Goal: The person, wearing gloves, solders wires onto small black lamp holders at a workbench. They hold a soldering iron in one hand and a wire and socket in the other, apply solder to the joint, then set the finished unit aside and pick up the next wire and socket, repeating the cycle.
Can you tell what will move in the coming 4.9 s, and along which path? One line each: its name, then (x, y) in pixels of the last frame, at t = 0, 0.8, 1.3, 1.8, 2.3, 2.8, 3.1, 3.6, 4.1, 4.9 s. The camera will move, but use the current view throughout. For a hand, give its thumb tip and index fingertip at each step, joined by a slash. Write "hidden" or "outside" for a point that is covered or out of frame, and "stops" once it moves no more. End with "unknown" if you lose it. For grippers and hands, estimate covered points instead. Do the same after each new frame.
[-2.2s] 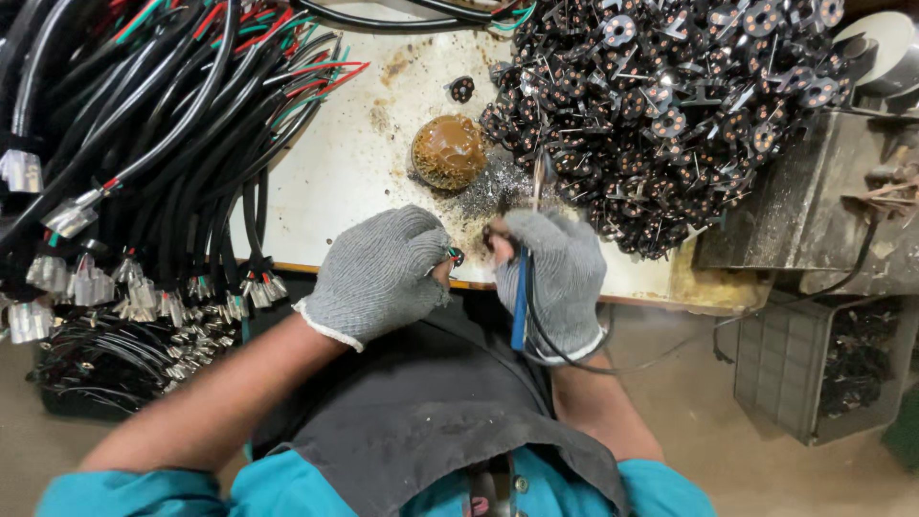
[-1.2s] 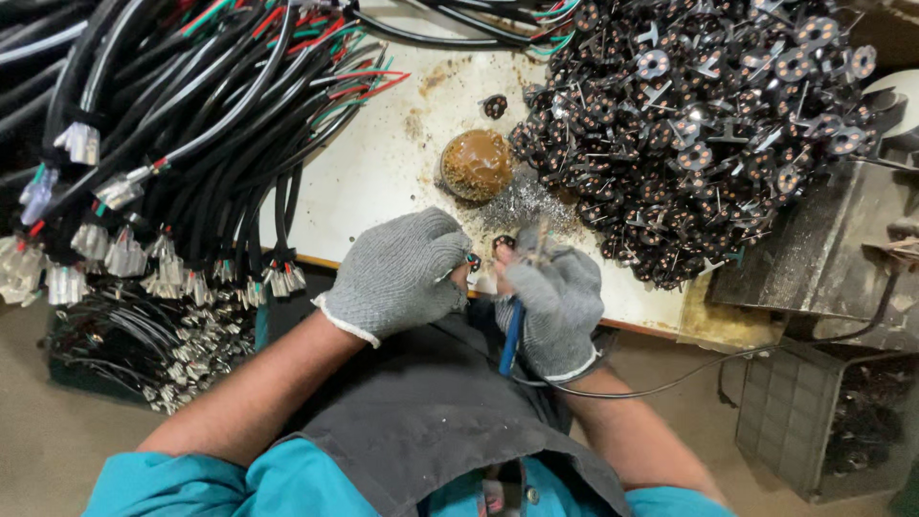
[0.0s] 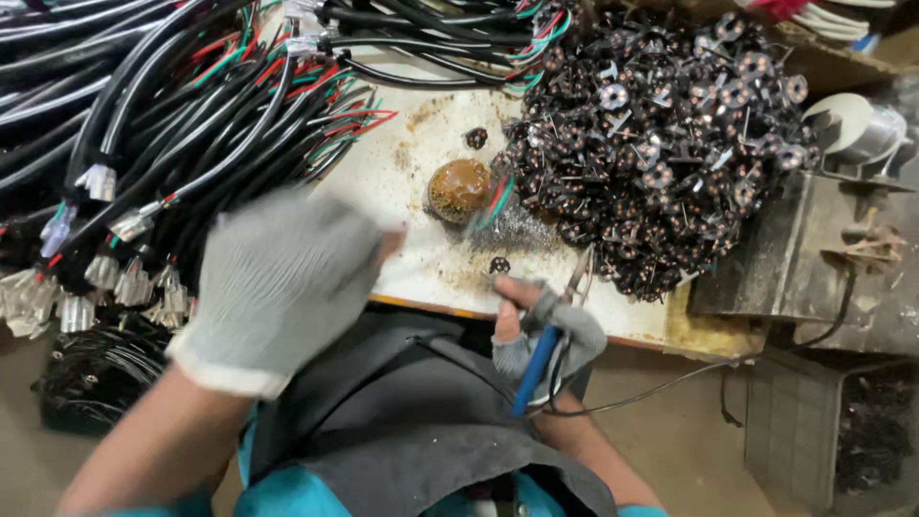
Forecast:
blue-handled soldering iron: (550, 337) (521, 310) (520, 309) (546, 325) (537, 357) (546, 356) (551, 355) (547, 366) (549, 352) (545, 354)
black cable with red and green wires: hidden hidden (289, 222) (422, 296) (468, 341) (463, 335) (463, 331) stops
small black round lamp holder: (500, 266) (479, 277) stops
left hand: (401, 241)/(375, 231) (295, 252)/(263, 233) (292, 255)/(269, 218) (320, 369)/(356, 300) (461, 358)/(458, 327) (460, 347)/(452, 334) (456, 332)/(444, 333) (456, 346)/(451, 333) (455, 324)/(448, 327) (453, 341)/(443, 323)
right hand: (503, 300)/(503, 286) (470, 291)/(491, 270) (465, 291)/(490, 272) (482, 320)/(542, 295) (472, 335)/(472, 324) (473, 339)/(477, 330) (474, 340)/(481, 328) stops

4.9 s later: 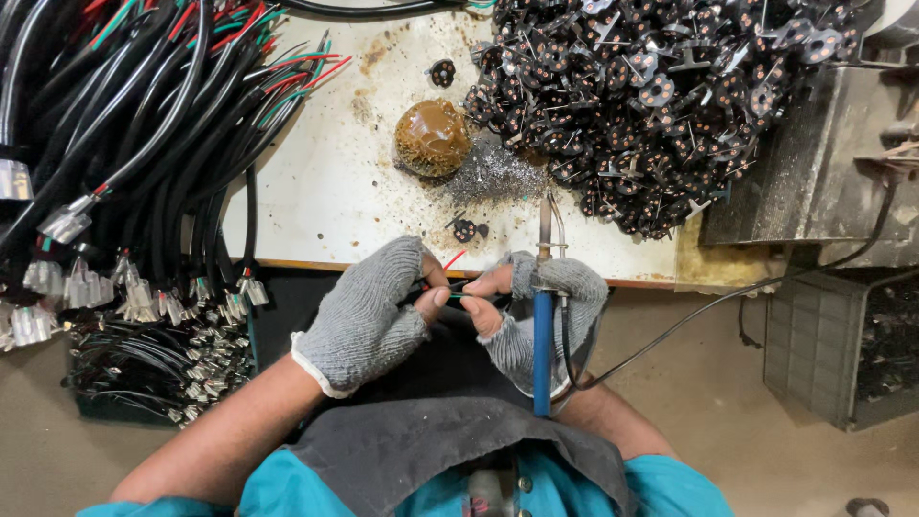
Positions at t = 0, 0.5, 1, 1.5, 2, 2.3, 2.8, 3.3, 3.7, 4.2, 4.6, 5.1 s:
blue-handled soldering iron: (543, 304) (540, 281) (537, 257) (514, 260) (514, 300) (512, 322) (501, 343) (504, 343) (509, 338) (505, 338) (513, 342) (538, 272)
black cable with red and green wires: (445, 287) (432, 283) (349, 166) (350, 178) (431, 248) (433, 250) (439, 254) stops
left hand: (444, 301)/(432, 283) (449, 299)/(440, 281) (391, 173)/(366, 180) (391, 180)/(364, 187) (440, 254)/(418, 251) (438, 257)/(420, 248) (436, 265)/(420, 257) (444, 265)/(424, 254) stops
right hand: (464, 298)/(476, 290) (467, 281)/(479, 269) (486, 237)/(531, 227) (458, 243)/(490, 228) (482, 313)/(500, 260) (483, 307)/(487, 295) (485, 328)/(480, 304) (485, 321)/(479, 303) (492, 323)/(480, 299) (486, 327)/(477, 304) (479, 301)/(489, 328) (492, 255)/(527, 234)

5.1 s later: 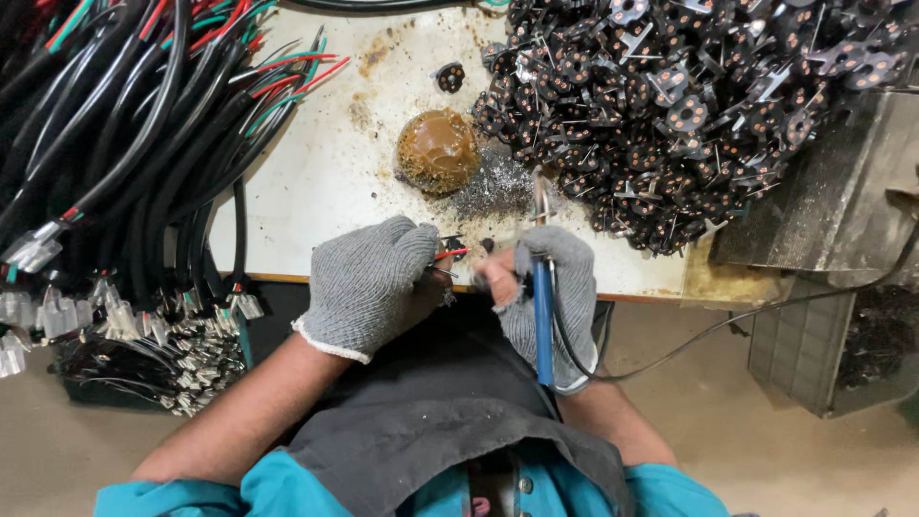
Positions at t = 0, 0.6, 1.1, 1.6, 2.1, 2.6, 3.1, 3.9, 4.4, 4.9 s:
blue-handled soldering iron: (543, 284) (526, 342) (552, 315) (523, 287) (558, 292) (545, 289) (551, 285) (553, 289) (542, 294) (550, 307)
black cable with red and green wires: (441, 256) (443, 255) (442, 256) (444, 258) (449, 258) (440, 273) (437, 277) (453, 289) stops
left hand: (444, 266)/(424, 259) (447, 262)/(425, 261) (444, 266)/(424, 260) (446, 266)/(424, 266) (449, 274)/(443, 259) (456, 281)/(455, 282) (450, 288)/(448, 283) (445, 309)/(449, 291) (452, 292)/(451, 281) (450, 297)/(438, 290)
right hand: (495, 265)/(533, 244) (496, 321)/(493, 306) (515, 328)/(504, 298) (470, 263)/(503, 252) (491, 273)/(496, 249) (472, 271)/(480, 271) (467, 289)/(488, 260) (489, 289)/(539, 256) (478, 286)/(518, 269) (483, 298)/(530, 280)

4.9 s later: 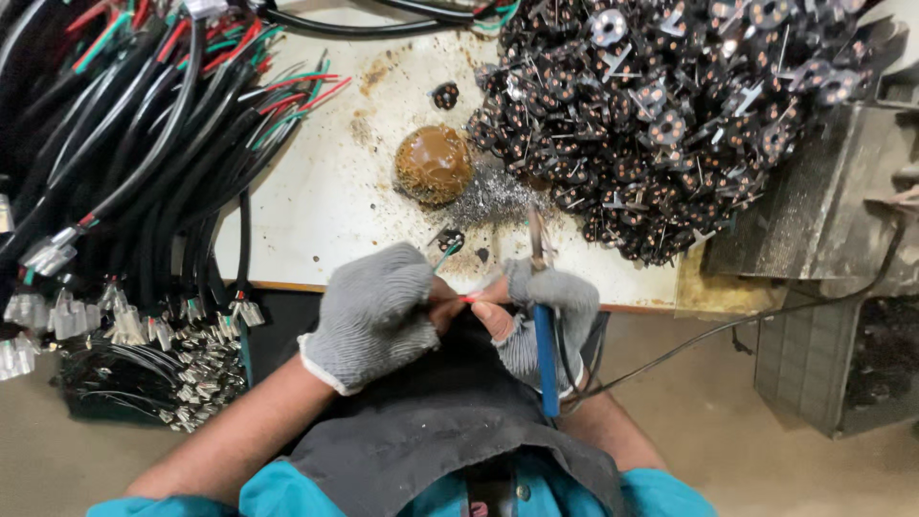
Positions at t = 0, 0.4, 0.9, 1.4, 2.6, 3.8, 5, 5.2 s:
blue-handled soldering iron: (543, 316) (522, 289) (522, 288) (522, 310) (503, 293) (500, 357) (513, 355) (510, 356)
black cable with red and green wires: (454, 297) (351, 191) (358, 191) (398, 291) (439, 267) stops
small black round lamp holder: (449, 240) (365, 137) (367, 138) (441, 266) (446, 260) stops
left hand: (447, 307)/(435, 299) (392, 192)/(372, 193) (399, 187)/(377, 192) (419, 312)/(409, 309) (438, 276)/(426, 262) (442, 280)/(430, 268) (443, 272)/(432, 263) (440, 279)/(431, 267)
right hand: (478, 307)/(523, 289) (473, 262)/(482, 256) (475, 261)/(482, 255) (443, 295)/(472, 258) (448, 286)/(462, 256) (485, 341)/(478, 321) stops

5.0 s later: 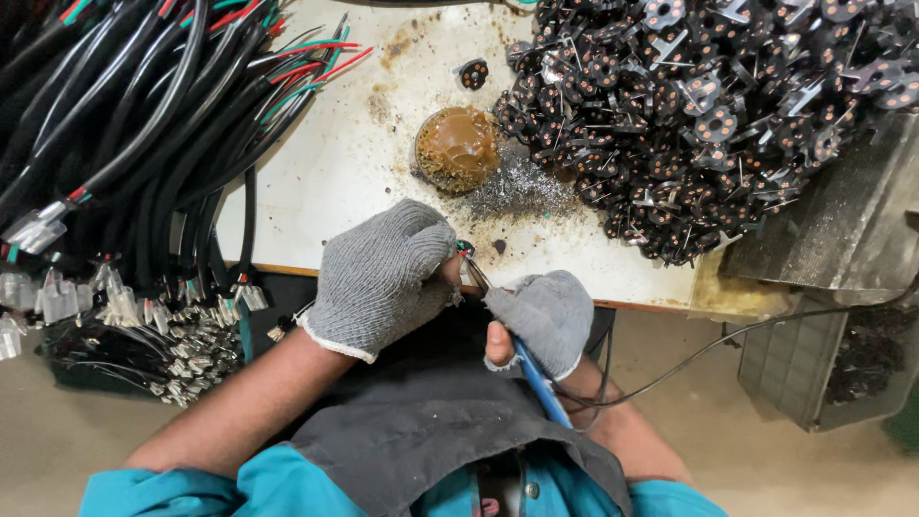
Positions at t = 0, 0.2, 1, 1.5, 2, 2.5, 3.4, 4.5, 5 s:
blue-handled soldering iron: (520, 348) (516, 348) (654, 295) (582, 297) (605, 281) (538, 263) (551, 291) (527, 265) (520, 271)
small black round lamp holder: hidden hidden hidden (531, 250) (546, 242) (500, 235) (495, 238) (499, 229) (472, 238)
right hand: (489, 325)/(485, 301) (486, 329)/(482, 305) (610, 242)/(632, 251) (541, 256)/(551, 254) (550, 244)/(599, 247) (496, 229)/(519, 215) (502, 259)/(524, 256) (506, 235)/(504, 215) (472, 257)/(488, 225)

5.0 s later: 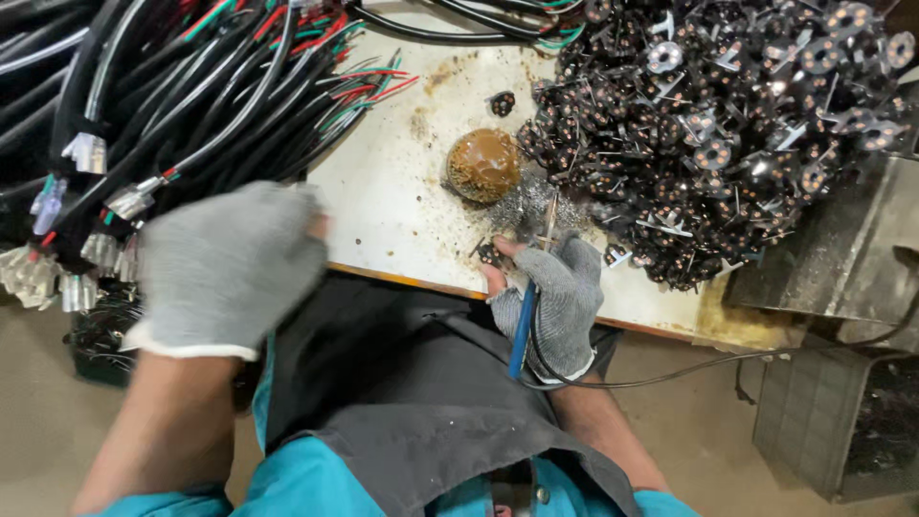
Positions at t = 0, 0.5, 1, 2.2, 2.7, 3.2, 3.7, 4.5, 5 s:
blue-handled soldering iron: (533, 289) (527, 290) (608, 329) (577, 318) (576, 317) (564, 290) (536, 292) (550, 332) (540, 346)
black cable with red and green wires: hidden (306, 182) (443, 326) (468, 299) (463, 299) (408, 184) (411, 182) (455, 267) (457, 276)
left hand: (338, 232)/(319, 231) (300, 227)/(272, 216) (375, 356)/(376, 338) (480, 313)/(476, 300) (485, 316)/(476, 302) (441, 197)/(425, 189) (441, 193)/(427, 185) (462, 279)/(458, 266) (462, 279)/(455, 268)
right hand: (488, 273)/(506, 243) (483, 269)/(502, 242) (528, 308)/(547, 298) (505, 313)/(545, 288) (503, 304)/(508, 299) (515, 267)/(545, 263) (482, 279)/(504, 255) (519, 336)/(536, 280) (503, 330)/(516, 309)

